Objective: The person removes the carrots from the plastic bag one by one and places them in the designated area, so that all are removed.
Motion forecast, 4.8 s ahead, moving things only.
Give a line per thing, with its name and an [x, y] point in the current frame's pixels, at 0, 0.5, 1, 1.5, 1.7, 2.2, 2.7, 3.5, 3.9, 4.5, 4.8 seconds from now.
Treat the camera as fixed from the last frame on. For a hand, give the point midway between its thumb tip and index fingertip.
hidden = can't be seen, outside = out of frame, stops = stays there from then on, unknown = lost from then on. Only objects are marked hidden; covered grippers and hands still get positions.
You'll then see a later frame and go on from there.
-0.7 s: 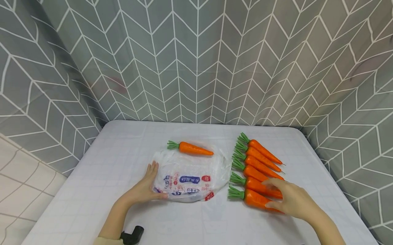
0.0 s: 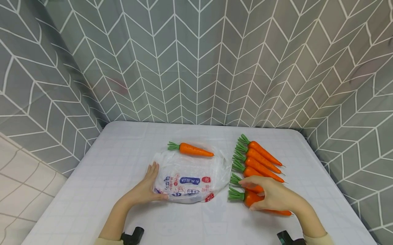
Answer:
right hand: [244, 198] [233, 192] [220, 188] [210, 179] [206, 175] [199, 167] [195, 161] [190, 155] [192, 152] stops

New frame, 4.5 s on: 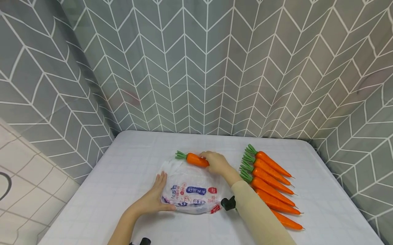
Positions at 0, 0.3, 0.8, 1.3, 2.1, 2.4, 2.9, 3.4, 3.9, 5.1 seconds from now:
orange carrot with green top: [198, 161] [197, 160] [193, 152] [196, 152] [211, 156] [219, 160] [228, 167] [239, 185] [257, 210] [264, 226]
right hand: [202, 163] [201, 161] [196, 155] [201, 156] [216, 162] [225, 166] [235, 174] [246, 193] [265, 218] [274, 237]

